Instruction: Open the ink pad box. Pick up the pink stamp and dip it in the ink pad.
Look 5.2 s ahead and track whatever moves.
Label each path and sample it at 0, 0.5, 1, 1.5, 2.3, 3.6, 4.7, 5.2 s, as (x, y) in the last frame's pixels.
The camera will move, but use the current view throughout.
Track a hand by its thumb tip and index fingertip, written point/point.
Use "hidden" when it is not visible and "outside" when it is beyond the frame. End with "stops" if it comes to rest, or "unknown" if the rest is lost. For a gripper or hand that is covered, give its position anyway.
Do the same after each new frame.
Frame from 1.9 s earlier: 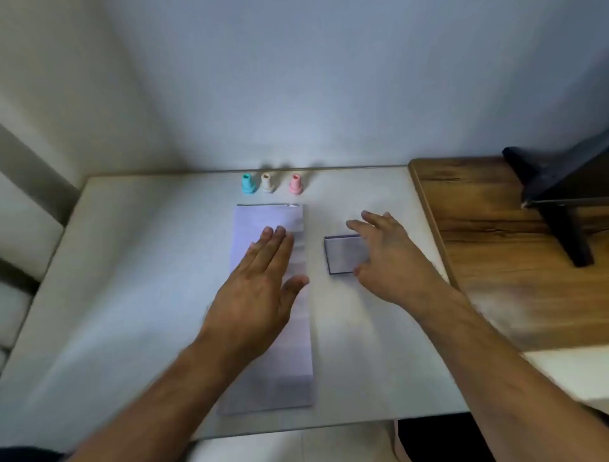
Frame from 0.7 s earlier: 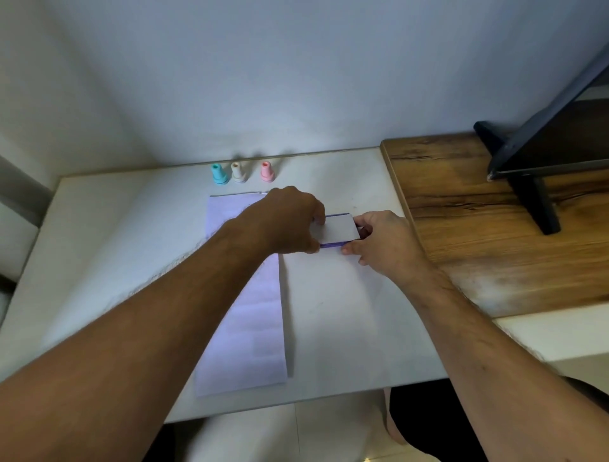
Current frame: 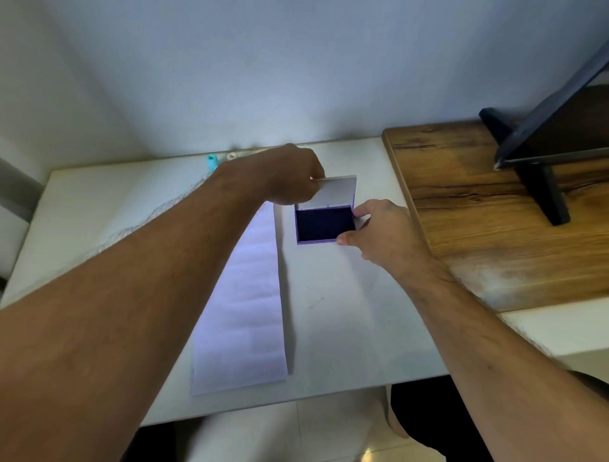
purple ink pad box with grey lid: (325, 215) (326, 212) (325, 213) (325, 213) (314, 209) stops
pink stamp: (262, 160) (262, 160) (262, 160) (262, 160) (270, 164) (228, 215) (236, 219) (229, 228)
pink stamp cap with smiley: hidden hidden hidden hidden hidden (222, 213) (192, 212) (173, 238)
left hand: (309, 180)/(298, 193) (306, 184)/(316, 174) (284, 181)/(307, 173) (284, 179)/(305, 168) (249, 157)/(261, 150) (217, 222)/(217, 200) (196, 222)/(197, 200) (174, 236)/(175, 221)
right hand: (338, 238)/(352, 209) (338, 240)/(354, 221) (343, 237)/(357, 225) (345, 236)/(363, 234) (301, 201)/(325, 190) (222, 226)/(222, 206) (243, 225)/(241, 212) (234, 234)/(230, 221)

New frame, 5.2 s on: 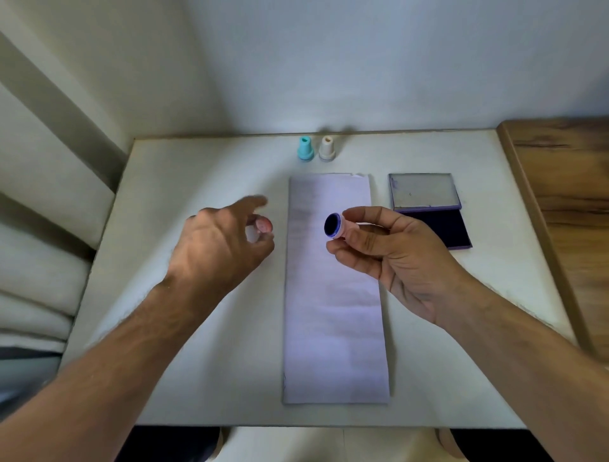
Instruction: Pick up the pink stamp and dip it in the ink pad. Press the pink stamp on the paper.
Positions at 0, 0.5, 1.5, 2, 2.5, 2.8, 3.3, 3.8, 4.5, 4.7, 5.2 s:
pink stamp: (340, 227) (345, 226) (414, 233) (413, 233) (414, 232) (401, 217) (304, 190) (306, 196) (302, 195) stops
long white paper strip: (334, 279) (334, 279) (334, 279) (334, 279) (336, 283) (342, 293) (349, 297) stops
left hand: (266, 226)/(266, 208) (269, 224)/(264, 226) (301, 245)/(308, 220) (300, 253)/(306, 231) (322, 259)/(319, 217) (330, 265)/(323, 227) (335, 272)/(338, 259) (320, 289)/(325, 285) (317, 264)/(321, 261) (310, 273)/(314, 275) (296, 259)/(307, 247)
right hand: (347, 235)/(342, 219) (344, 243)/(337, 217) (418, 223)/(425, 222) (414, 235)/(423, 220) (415, 228)/(416, 217) (397, 210)/(400, 192) (308, 182)/(312, 172) (304, 194)/(308, 177) (299, 191)/(303, 176) (297, 193)/(300, 180) (308, 193)/(304, 192)

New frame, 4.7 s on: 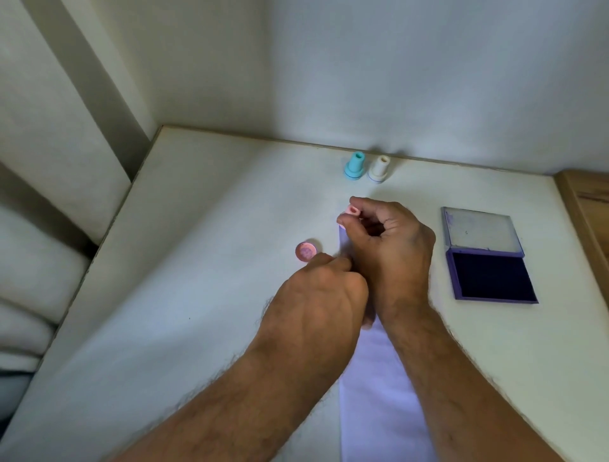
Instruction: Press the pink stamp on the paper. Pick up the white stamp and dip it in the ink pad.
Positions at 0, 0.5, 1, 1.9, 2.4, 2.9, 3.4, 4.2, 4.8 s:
pink stamp: (349, 214) (346, 216) (346, 218) (381, 209) (445, 262) (407, 263) (399, 262) (392, 255) (403, 252)
pink stamp cap with smiley: (306, 251) (306, 251) (306, 251) (306, 251) (306, 251) (306, 251) (318, 252) (374, 239) (385, 241)
left hand: (354, 308)/(359, 312) (341, 290)/(353, 277) (343, 295)/(353, 289) (352, 304)/(347, 291) (357, 264)/(363, 244) (328, 260)/(326, 219) (325, 250)/(327, 240) (376, 227)/(376, 233) (381, 241)/(389, 227)
right hand: (347, 213)/(352, 199) (357, 215)/(353, 213) (350, 213)/(352, 211) (380, 206)/(393, 194) (460, 270)/(444, 258) (417, 267)/(400, 262) (401, 272)/(401, 257) (392, 270)/(391, 248) (398, 261)/(407, 237)

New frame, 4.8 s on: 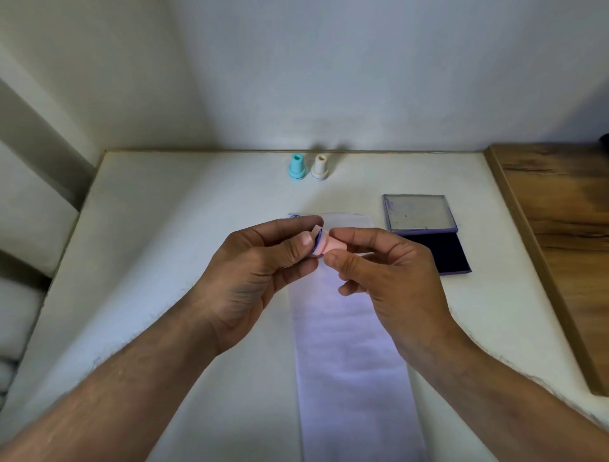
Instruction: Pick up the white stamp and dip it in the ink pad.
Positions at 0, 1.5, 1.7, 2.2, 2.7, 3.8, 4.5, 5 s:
pink stamp: (329, 245) (335, 242) (334, 244) (331, 242) (347, 185) (351, 180) stops
pink stamp cap with smiley: (315, 237) (322, 245) (320, 242) (318, 240) (344, 190) (349, 188) stops
white stamp: (320, 167) (320, 167) (320, 167) (320, 167) (320, 167) (309, 220) (337, 247) (349, 247)
white stamp cap: (319, 175) (319, 175) (319, 175) (319, 175) (319, 175) (298, 222) (323, 249) (337, 247)
left hand: (307, 238)/(320, 223) (335, 262)/(332, 217) (322, 259)/(321, 228) (329, 260)/(313, 203) (304, 233)/(289, 178) (310, 251)/(296, 178) (320, 271)/(319, 233) (332, 260)/(340, 225)
right hand: (328, 253)/(331, 231) (345, 229)/(323, 241) (345, 235)/(330, 247) (340, 235)/(326, 248) (348, 177)/(348, 165) (312, 208)/(323, 205) (346, 237)/(338, 240) (362, 242)/(352, 249)

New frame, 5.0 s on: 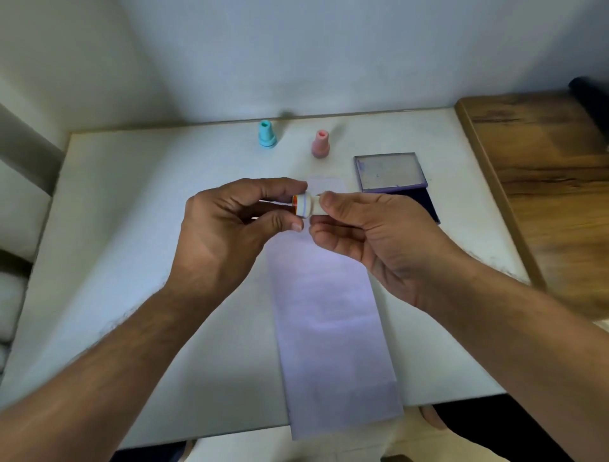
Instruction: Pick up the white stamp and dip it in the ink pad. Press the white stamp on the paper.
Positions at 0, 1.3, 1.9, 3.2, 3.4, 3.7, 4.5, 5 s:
white stamp: (313, 205) (295, 191) (317, 189) (395, 212) (398, 212) (397, 212) (395, 212) (342, 173)
white stamp cap: (300, 205) (240, 219) (235, 223) hidden hidden hidden hidden hidden
left hand: (299, 219)/(301, 183) (235, 220)/(246, 201) (233, 219)/(242, 210) (282, 226)/(283, 188) (281, 224)/(281, 187) (283, 225)/(281, 188) (296, 237)/(291, 189) (301, 251)/(291, 202)
right hand: (325, 199)/(317, 207) (303, 207)/(291, 183) (319, 207)/(311, 181) (400, 199)/(405, 214) (395, 204)/(398, 192) (386, 208)/(403, 206) (393, 212)/(399, 207) (354, 161)/(352, 155)

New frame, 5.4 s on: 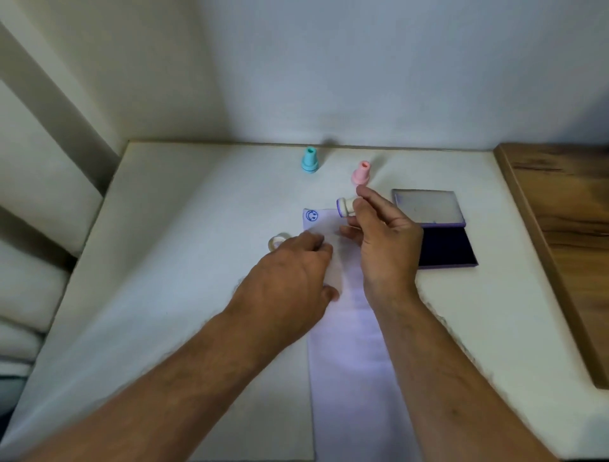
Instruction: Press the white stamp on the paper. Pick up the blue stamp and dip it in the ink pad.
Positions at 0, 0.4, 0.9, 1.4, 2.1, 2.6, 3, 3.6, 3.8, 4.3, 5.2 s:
white stamp: (347, 207) (330, 206) (328, 210) (331, 208) (331, 212) (331, 210) (383, 208) (365, 240) (360, 239) (351, 243) (339, 240)
white stamp cap: (279, 243) (279, 243) (279, 243) (279, 243) (279, 243) (279, 243) (279, 243) (279, 243) (279, 243) (281, 239) (315, 235)
left hand: (342, 278)/(337, 233) (335, 276)/(334, 255) (334, 276)/(334, 261) (330, 280)/(333, 270) (336, 282)/(329, 255) (337, 283)/(329, 250) (342, 263)/(335, 223) (294, 247)/(292, 210) (288, 244)/(284, 227) (289, 232)/(290, 223) (319, 221)/(321, 229)
right hand: (358, 202)/(359, 186) (339, 200)/(341, 190) (332, 201)/(338, 190) (326, 203)/(333, 190) (345, 208)/(343, 205) (334, 209)/(332, 199) (387, 208)/(395, 198) (374, 244)/(373, 234) (369, 243)/(367, 234) (358, 246)/(356, 236) (343, 253)/(346, 234)

